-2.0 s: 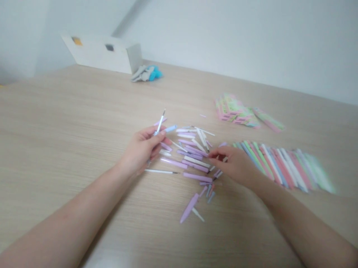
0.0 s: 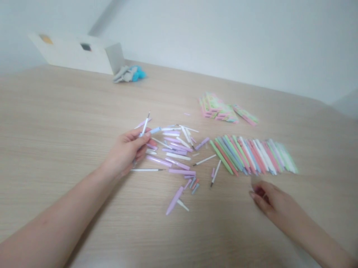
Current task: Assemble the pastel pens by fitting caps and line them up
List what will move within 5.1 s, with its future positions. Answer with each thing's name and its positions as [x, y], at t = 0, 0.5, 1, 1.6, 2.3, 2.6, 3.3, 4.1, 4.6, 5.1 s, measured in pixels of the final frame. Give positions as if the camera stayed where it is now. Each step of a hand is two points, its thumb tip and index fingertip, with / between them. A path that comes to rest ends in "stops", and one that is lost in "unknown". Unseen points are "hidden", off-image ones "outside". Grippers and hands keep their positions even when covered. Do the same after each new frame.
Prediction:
white refill with blue end piece: [145, 126] [146, 127] [146, 126] [146, 126] [144, 125] [141, 122] [171, 152] [175, 160] [175, 163] [176, 165]
light blue pen barrel: [154, 131] [155, 132] [155, 132] [155, 132] [154, 131] [151, 128] [178, 163] [181, 173] [181, 176] [181, 178]
thin white pen refill: [161, 143] [161, 143] [161, 143] [161, 143] [161, 143] [161, 143] [161, 143] [154, 144] [159, 133] [171, 122]
white pen refill with dark tip: [215, 173] [211, 171] [204, 169] [194, 167] stops
left hand: [154, 135]/[154, 134] [156, 136]/[155, 134] [155, 136]/[155, 134] [155, 136]/[155, 135] [152, 134]/[154, 134] [150, 131]/[151, 131] [175, 162]/[179, 167] [177, 170]/[185, 171] [177, 174]/[184, 177] [177, 175]/[183, 181]
right hand: [252, 193]/[254, 194] [216, 178]/[210, 170] [193, 170]/[189, 170] [193, 144]/[194, 148] [193, 145]/[190, 145] [191, 141]/[188, 141] [170, 148]/[169, 147] [169, 148]/[170, 149] [174, 140]/[174, 140] [182, 131]/[181, 128]

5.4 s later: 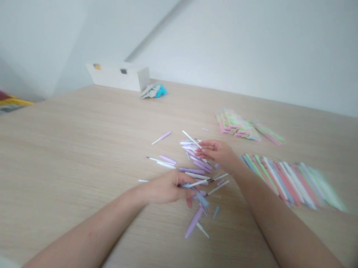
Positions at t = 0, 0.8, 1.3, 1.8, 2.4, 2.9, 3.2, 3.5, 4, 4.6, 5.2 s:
white refill with blue end piece: [197, 183] [172, 144] [172, 145] [173, 145] [172, 145] [174, 147] [174, 147] [170, 144] [174, 146] [175, 149] [175, 148]
light blue pen barrel: [202, 199] [180, 150] [180, 151] [180, 152] [180, 151] [181, 153] [181, 153] [179, 150] [181, 153] stops
white pen refill with dark tip: [144, 181] [144, 181] [159, 196] [152, 214] [141, 241] [139, 235] [163, 219] [188, 177] [190, 171] stops
thin white pen refill: [192, 139] [186, 158] [186, 158] [186, 158] hidden hidden hidden hidden hidden hidden hidden
left hand: [200, 195]/[204, 201] [179, 152]/[179, 150] [179, 152]/[180, 152] [180, 153]/[180, 152] [179, 152]/[180, 151] [180, 154]/[180, 153] [180, 154]/[180, 153] [178, 151]/[177, 150] [180, 153]/[180, 156] [182, 156]/[181, 157] [182, 156]/[182, 157]
right hand: [200, 152]/[199, 146] [196, 167]/[193, 168] [196, 164]/[194, 166] [199, 159]/[199, 166] [173, 203]/[177, 205] [162, 245]/[160, 238] [180, 227]/[181, 224] [203, 186]/[203, 186] [209, 165]/[203, 166] [204, 165]/[198, 163] [223, 156]/[216, 155]

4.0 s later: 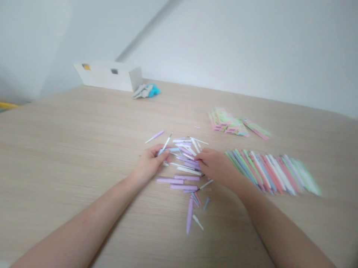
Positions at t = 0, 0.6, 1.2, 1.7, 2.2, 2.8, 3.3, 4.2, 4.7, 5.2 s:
short purple pen barrel: [213, 156] [213, 156] [210, 159] [208, 158] [205, 160] [201, 163] [201, 163] hidden hidden hidden
right hand: [200, 160]/[195, 162] [196, 160]/[190, 159] [213, 152]/[207, 151] [212, 158]/[206, 158] [197, 164]/[194, 161] [232, 162]/[223, 162] [217, 167]/[212, 169] [206, 165]/[203, 169] [198, 187]/[197, 187] [199, 180]/[197, 183]

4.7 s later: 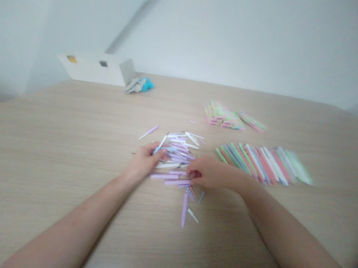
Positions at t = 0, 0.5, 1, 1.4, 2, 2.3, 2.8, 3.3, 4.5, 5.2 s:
left hand: [168, 150]/[169, 151] [168, 150]/[167, 152] [165, 149]/[166, 149] [162, 150]/[165, 148] [162, 154]/[164, 151] stops
right hand: [193, 181]/[192, 182] [194, 175]/[192, 177] [198, 167]/[196, 171] [192, 163]/[188, 165] [194, 161]/[194, 163] [200, 161]/[195, 164] [205, 161]/[199, 162] [200, 157]/[199, 158] [196, 158]/[195, 158] [184, 163]/[184, 165]

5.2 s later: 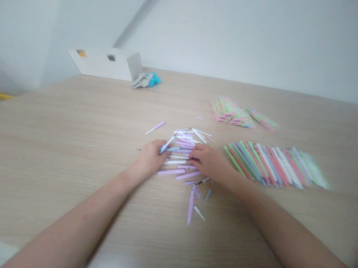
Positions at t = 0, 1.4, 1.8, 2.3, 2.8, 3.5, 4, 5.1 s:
light blue pen barrel: [173, 150] [174, 150] [174, 150] [182, 153] [185, 149] [189, 147] [187, 150] [187, 154]
left hand: [168, 151]/[170, 149] [168, 152]/[170, 150] [169, 151]/[170, 150] [177, 154]/[178, 154] [173, 150]/[174, 151] [176, 149]/[176, 150] [181, 153]/[180, 154] [182, 158]/[181, 165]
right hand: [190, 160]/[190, 162] [200, 148]/[198, 149] [197, 155]/[193, 155] [192, 156]/[186, 149] [196, 151]/[193, 150] [200, 149]/[196, 149] [196, 151]/[194, 150] [195, 155]/[192, 154]

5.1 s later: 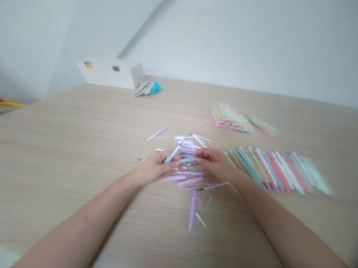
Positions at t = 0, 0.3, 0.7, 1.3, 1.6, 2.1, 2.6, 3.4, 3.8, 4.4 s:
white refill with blue end piece: [174, 152] [168, 146] [168, 144] [169, 148] [166, 146] [165, 144] [167, 148] [175, 156] [175, 154] [172, 154]
light blue pen barrel: [188, 160] [189, 152] [188, 156] [189, 157] [191, 155] stops
left hand: [183, 164]/[182, 171] [178, 153]/[177, 161] [173, 150]/[175, 150] [171, 155]/[174, 156] [168, 153]/[171, 152] [164, 150]/[167, 147] [165, 152]/[168, 149] [175, 159]/[178, 153] [174, 156]/[177, 152] [172, 156]/[174, 153]
right hand: [196, 161]/[192, 160] [199, 155]/[196, 153] [199, 158]/[196, 156] [196, 162]/[193, 158] [199, 157]/[197, 155] [202, 156]/[198, 153] [203, 155]/[198, 152] [206, 153]/[199, 151] [213, 148]/[206, 146] [203, 154]/[201, 148]

